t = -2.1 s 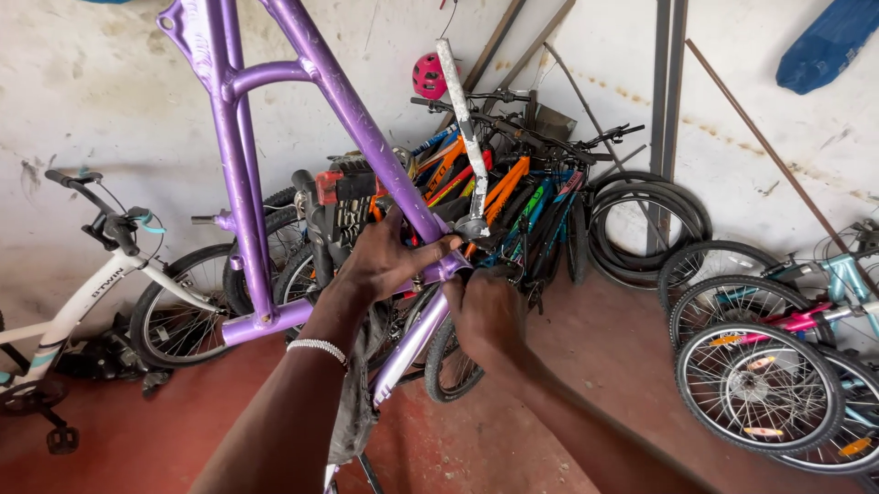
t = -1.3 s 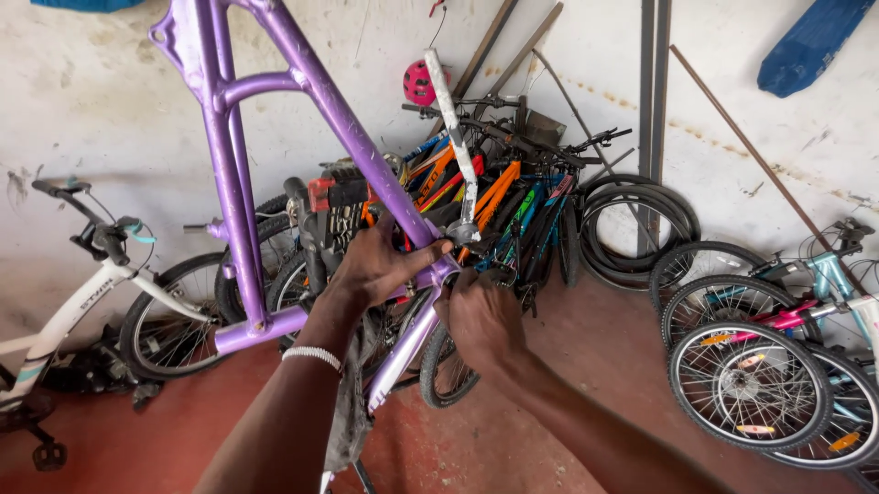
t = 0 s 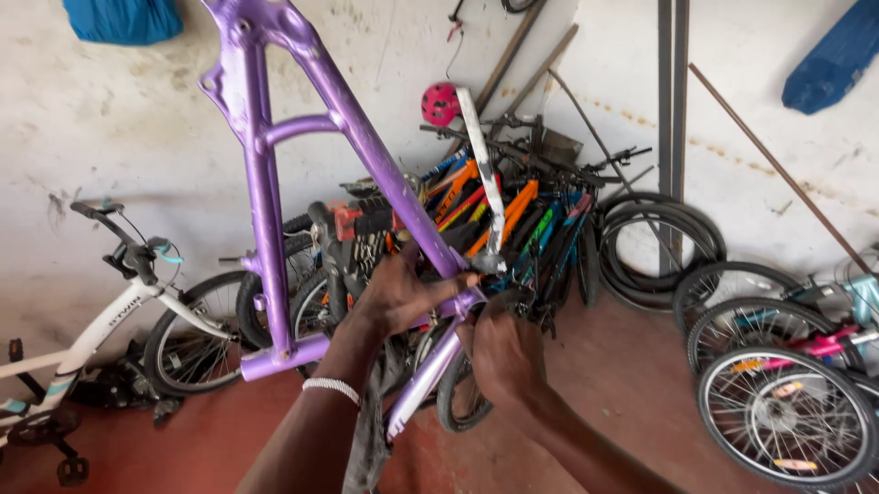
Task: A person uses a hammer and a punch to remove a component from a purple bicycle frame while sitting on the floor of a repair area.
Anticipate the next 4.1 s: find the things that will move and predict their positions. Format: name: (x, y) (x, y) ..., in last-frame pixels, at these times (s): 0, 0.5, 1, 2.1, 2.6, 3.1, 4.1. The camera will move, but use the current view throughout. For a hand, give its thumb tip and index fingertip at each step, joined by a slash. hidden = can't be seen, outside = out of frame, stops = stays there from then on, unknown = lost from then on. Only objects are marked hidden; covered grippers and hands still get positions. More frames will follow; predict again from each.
dark grey rag: (374, 425) (374, 425) (374, 425) (374, 425) (374, 425) (379, 423) (456, 314)
left hand: (495, 282)/(453, 264) (488, 280)/(448, 263) (483, 278)/(446, 256) (480, 277)/(443, 257) (481, 275)/(448, 258) (468, 280)/(449, 249) (476, 283)/(434, 259)
right hand: (459, 326)/(497, 310) (502, 307)/(494, 309) (472, 314)/(497, 301) (473, 311)/(497, 309) (469, 316)/(482, 323) (358, 426)/(365, 428) (474, 306)/(505, 294)

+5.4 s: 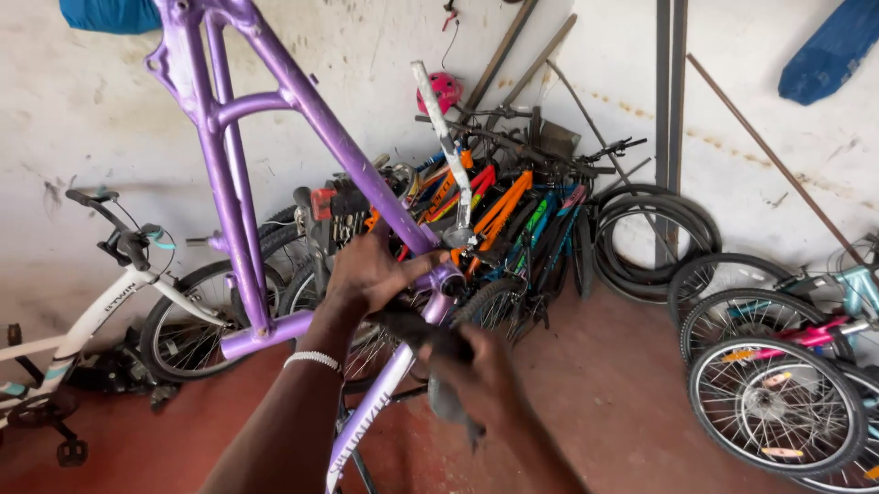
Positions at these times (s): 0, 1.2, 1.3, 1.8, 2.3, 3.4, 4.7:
dark grey rag: (437, 350) (423, 325) (410, 338) (420, 329) (407, 336) (349, 291) (349, 291)
left hand: (447, 259)/(414, 252) (448, 257)/(401, 236) (449, 258)/(400, 237) (451, 262)/(402, 240) (449, 262)/(398, 240) (449, 272)/(397, 237) (337, 269)/(361, 267)
right hand: (426, 359)/(436, 359) (484, 283)/(487, 277) (462, 290)/(469, 282) (467, 279)/(472, 290) (450, 293)/(464, 291) (400, 405)/(411, 404) (456, 369)/(450, 373)

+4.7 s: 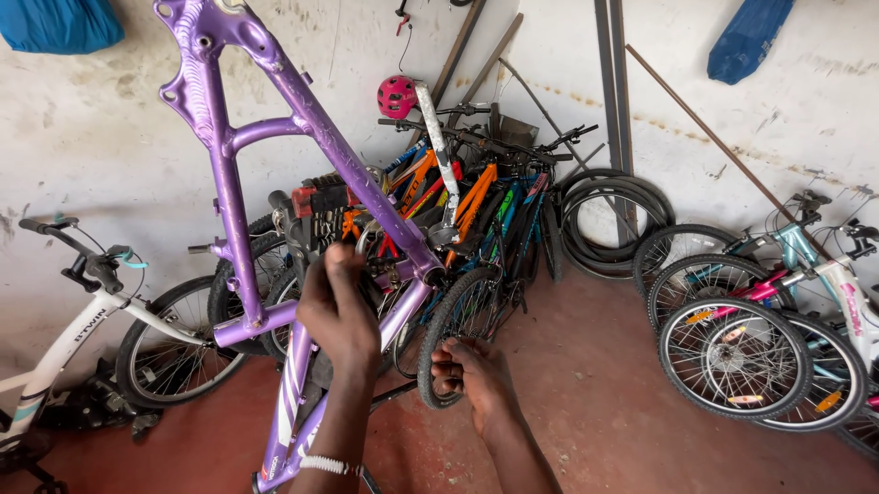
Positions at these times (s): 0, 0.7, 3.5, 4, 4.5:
steel claw hammer: hidden outside hidden (385, 271) (376, 200)
left hand: (337, 253)/(354, 253) (359, 448)/(394, 444) unknown
right hand: (450, 343)/(445, 349) (482, 396)/(475, 402) unknown

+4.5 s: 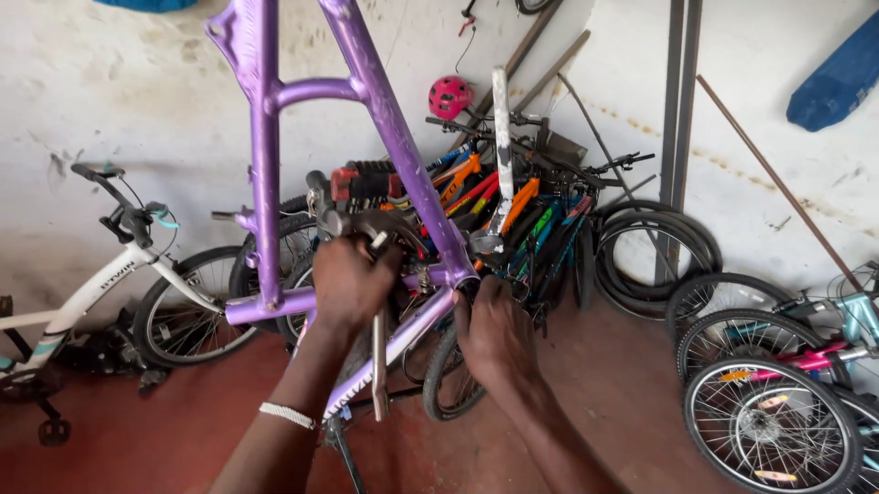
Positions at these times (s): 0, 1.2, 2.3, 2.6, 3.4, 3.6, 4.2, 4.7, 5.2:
steel claw hammer: (376, 299) (376, 293) (368, 304) (366, 302) (390, 315) (424, 333) (539, 370) (547, 333) (571, 338)
thin metal punch: (378, 242) hidden hidden hidden (380, 271) (402, 299) (474, 391) (485, 320) (466, 312)
left hand: (408, 255)/(385, 275) (397, 276)/(381, 282) (389, 256)/(368, 285) (387, 259)/(366, 287) (399, 268)/(398, 299) (437, 284)/(425, 326) (514, 364)/(509, 379) (490, 353)/(486, 327) (475, 322)/(475, 306)
right hand: (458, 299)/(483, 295) (497, 266)/(492, 298) (459, 308)/(465, 316) (462, 305)/(466, 310) (467, 298)/(446, 324) (458, 325)/(431, 381) (516, 373)/(497, 374) (532, 326)/(510, 347) (550, 342)/(544, 365)

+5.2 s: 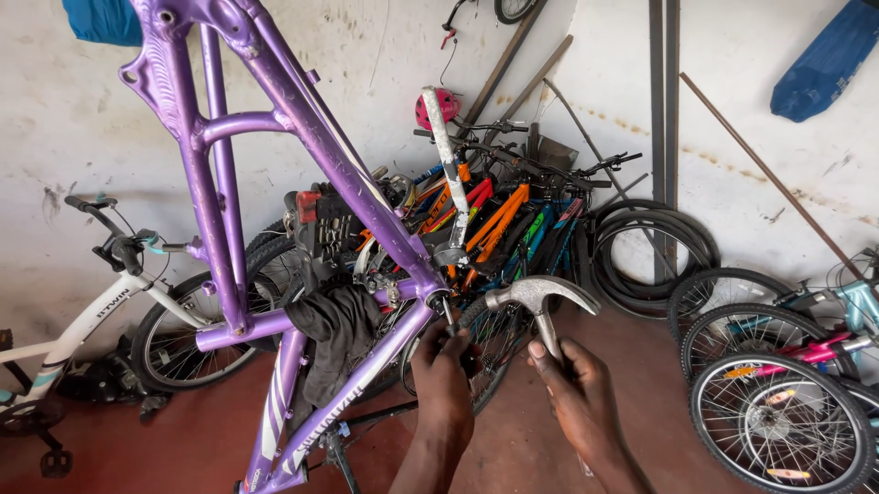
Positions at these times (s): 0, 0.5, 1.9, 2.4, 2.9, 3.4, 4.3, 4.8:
steel claw hammer: (552, 350) (544, 346) (543, 326) (533, 326) (523, 321) (533, 309) (530, 359) (530, 368)
left hand: (461, 334)/(461, 317) (435, 317)/(460, 309) (449, 324)/(464, 315) (453, 325)/(464, 313) (453, 323)/(470, 317) (454, 319)/(463, 312) (455, 337)/(476, 323) (452, 344)/(460, 338)
right hand: (537, 351)/(532, 375) (525, 350)/(549, 381) (516, 331)/(520, 333) (511, 338)/(512, 322) (512, 333)/(498, 305) (516, 315)/(512, 288) (501, 361)/(518, 401) (506, 370)/(515, 390)

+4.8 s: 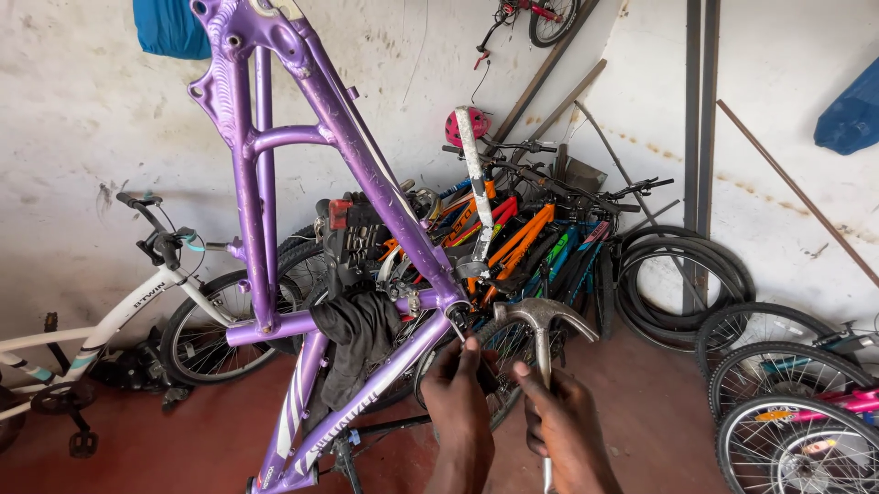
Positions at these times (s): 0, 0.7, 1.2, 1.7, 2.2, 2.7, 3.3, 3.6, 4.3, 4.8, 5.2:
steel claw hammer: (545, 373) (555, 360) (566, 340) (565, 318) (505, 300) (514, 286) (523, 278) (538, 272) (550, 305) (541, 329) (540, 334)
thin metal punch: (463, 336) (469, 319) stops
left hand: (471, 343)/(478, 339) (474, 325)/(484, 328) (474, 324)/(482, 316) (475, 319)/(479, 307) (483, 326)/(482, 310) (483, 318)/(480, 314) (481, 328)/(477, 307) (484, 325)/(473, 304) (481, 327)/(475, 311) (484, 326)/(476, 320) (481, 333)/(478, 321)
right hand: (521, 372)/(528, 393) (539, 369)/(526, 374) (550, 351)/(556, 370) (545, 327)/(552, 340) (507, 311)/(483, 278) (524, 293)/(513, 282) (513, 287)/(499, 267) (535, 282)/(520, 266) (548, 317)/(536, 289) (536, 342)/(531, 324) (527, 343)/(527, 338)

